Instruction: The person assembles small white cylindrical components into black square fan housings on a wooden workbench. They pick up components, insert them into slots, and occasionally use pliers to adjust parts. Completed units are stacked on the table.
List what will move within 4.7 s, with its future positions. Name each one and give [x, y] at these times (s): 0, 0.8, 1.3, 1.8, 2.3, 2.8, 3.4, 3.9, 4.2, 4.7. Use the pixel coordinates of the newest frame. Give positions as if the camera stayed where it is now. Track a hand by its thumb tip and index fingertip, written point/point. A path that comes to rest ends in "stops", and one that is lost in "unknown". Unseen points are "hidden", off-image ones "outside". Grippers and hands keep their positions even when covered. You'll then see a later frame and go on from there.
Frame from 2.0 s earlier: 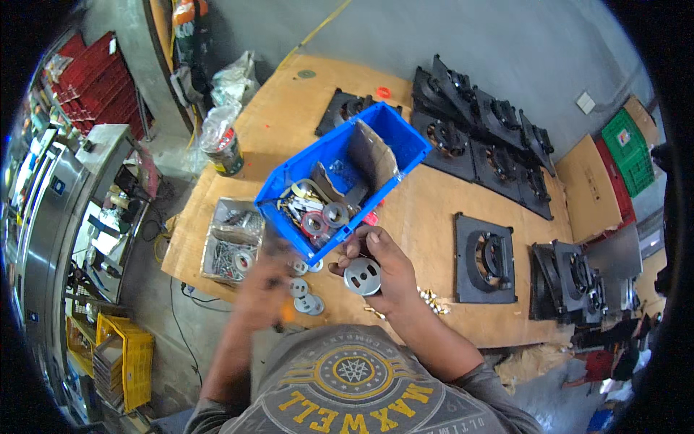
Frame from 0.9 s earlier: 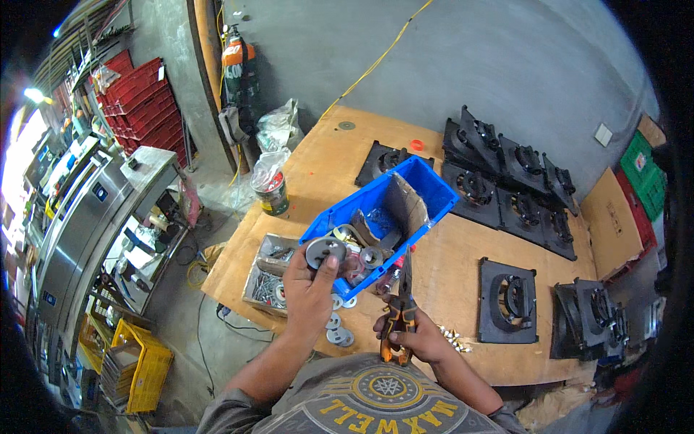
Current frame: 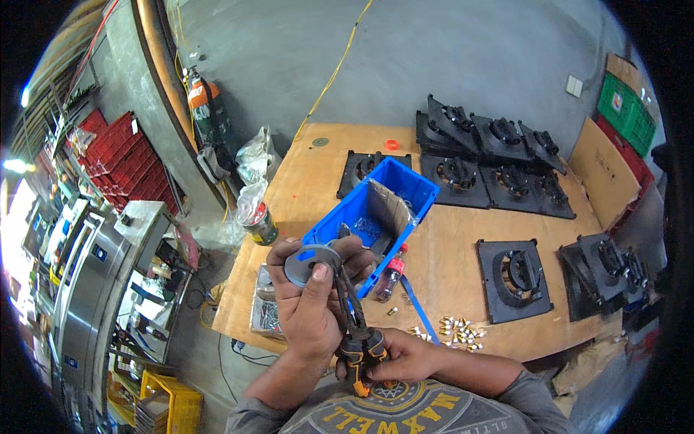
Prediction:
round slotted metal disc: [311, 265] [314, 275] [322, 278] [329, 274] [337, 275] [324, 264] [323, 263] [325, 267] [326, 267] [330, 263]
orange and black long-nose pliers: [356, 331] [359, 333] [362, 333] [365, 332] [369, 331] [370, 325] stops
left hand: [321, 263]/[291, 234] [329, 272]/[298, 251] [334, 276]/[303, 255] [343, 270]/[314, 252] [354, 272]/[324, 251] [324, 259]/[308, 237] [331, 258]/[304, 245] [332, 265]/[307, 250] [334, 266]/[308, 249] [341, 262]/[317, 243]
right hand: [367, 379]/[339, 358] [369, 380]/[344, 366] [362, 377]/[340, 372] [358, 374]/[345, 370] [351, 372]/[350, 375] [364, 367]/[346, 363] [358, 361]/[353, 369] [358, 356]/[353, 366] [358, 358]/[353, 369] [361, 354]/[354, 363]

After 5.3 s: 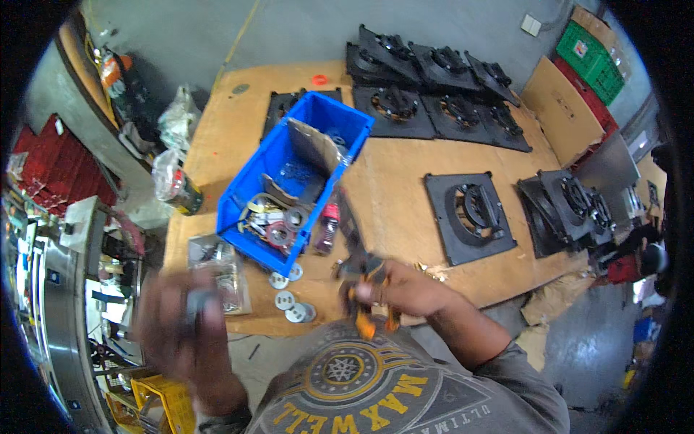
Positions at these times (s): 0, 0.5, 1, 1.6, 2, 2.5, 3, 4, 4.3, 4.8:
round slotted metal disc: [198, 308] [265, 316] [292, 318] [349, 277] [451, 265] [489, 243] [463, 247] [484, 234] [485, 236] [483, 239]
orange and black long-nose pliers: [361, 266] [390, 218] [398, 228] stops
small brass nozzle fitting: [333, 268] [333, 268] [333, 266] [386, 273] [518, 252] [543, 244] [519, 245] [537, 254] [534, 254] [535, 244]
left hand: [210, 297]/[188, 275] [373, 424]/[397, 394] [301, 320]/[298, 307] [351, 267]/[351, 253] [464, 265]/[457, 250] [496, 246]/[491, 240] [487, 233]/[484, 228] [483, 235]/[479, 226] [482, 238]/[485, 227] [482, 239]/[490, 229]
right hand: [353, 293]/[338, 288] [395, 230]/[404, 212] [340, 270]/[339, 265] [360, 290]/[358, 280] [447, 273]/[443, 270] [487, 253]/[483, 259] [469, 241]/[465, 244] [486, 257]/[481, 258] [486, 256]/[481, 257] [482, 245]/[478, 249]

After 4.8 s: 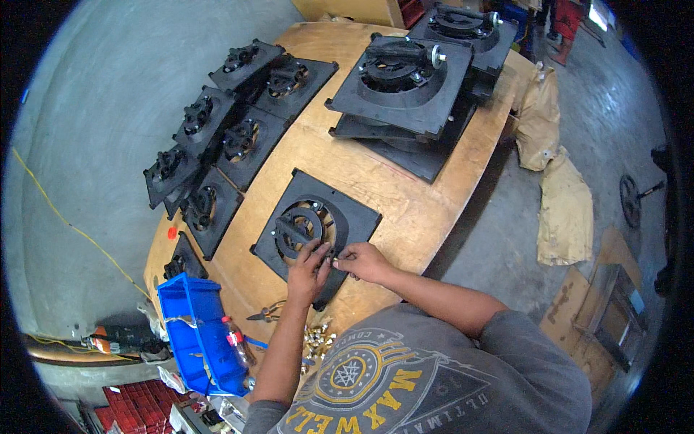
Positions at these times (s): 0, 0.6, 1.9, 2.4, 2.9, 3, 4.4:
right hand: [334, 265]/[343, 264] [328, 262]/[336, 263] [331, 257]/[333, 260] [328, 249]/[328, 265] [326, 255]/[330, 259] [328, 253]/[329, 261] [334, 255]/[341, 262]

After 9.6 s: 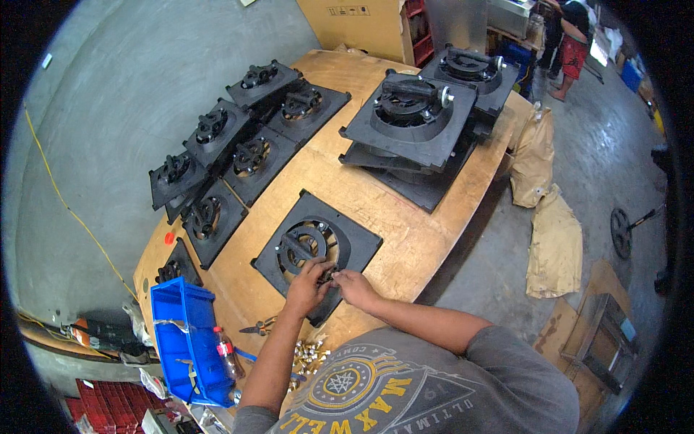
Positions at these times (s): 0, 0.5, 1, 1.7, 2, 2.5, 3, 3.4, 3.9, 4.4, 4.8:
right hand: [334, 273]/[334, 283] [330, 276]/[332, 286] [324, 277]/[327, 287] [323, 272]/[326, 283] [325, 271]/[326, 284] [325, 272]/[327, 284] [325, 271]/[326, 282] [330, 273]/[333, 284] [333, 272]/[330, 286] [333, 283]/[345, 274] [331, 276]/[331, 284]

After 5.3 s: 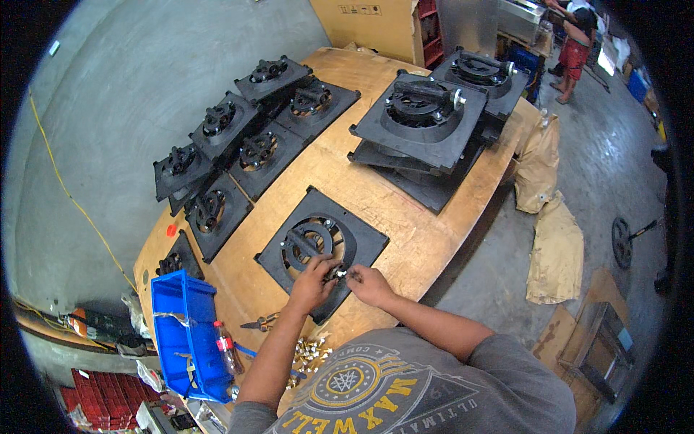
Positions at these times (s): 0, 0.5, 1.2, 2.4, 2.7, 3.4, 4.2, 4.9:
round slotted metal disc: [335, 271] [334, 270] [334, 271] [334, 272] [335, 269] [335, 269] [342, 247] [524, 34]
small brass nozzle fitting: [342, 273] [339, 274] [339, 273] [339, 273] [340, 272] [350, 269] [359, 243] [528, 43]
black square housing with round centre: [322, 248] [322, 248] [322, 248] [322, 248] [322, 248] [322, 248] [297, 245] [470, 39]
left hand: [334, 284]/[336, 262] [333, 283]/[336, 261] [333, 282]/[336, 261] [334, 282]/[335, 261] [324, 285]/[317, 261] [306, 345]/[299, 336] [294, 375]/[288, 369] [332, 300]/[321, 296]
right hand: [345, 279]/[348, 275] [337, 280]/[346, 275] [334, 279]/[344, 274] [337, 270]/[337, 282] [338, 272]/[343, 278] [348, 268]/[352, 276] [304, 230]/[309, 215] [480, 22]/[480, 14]

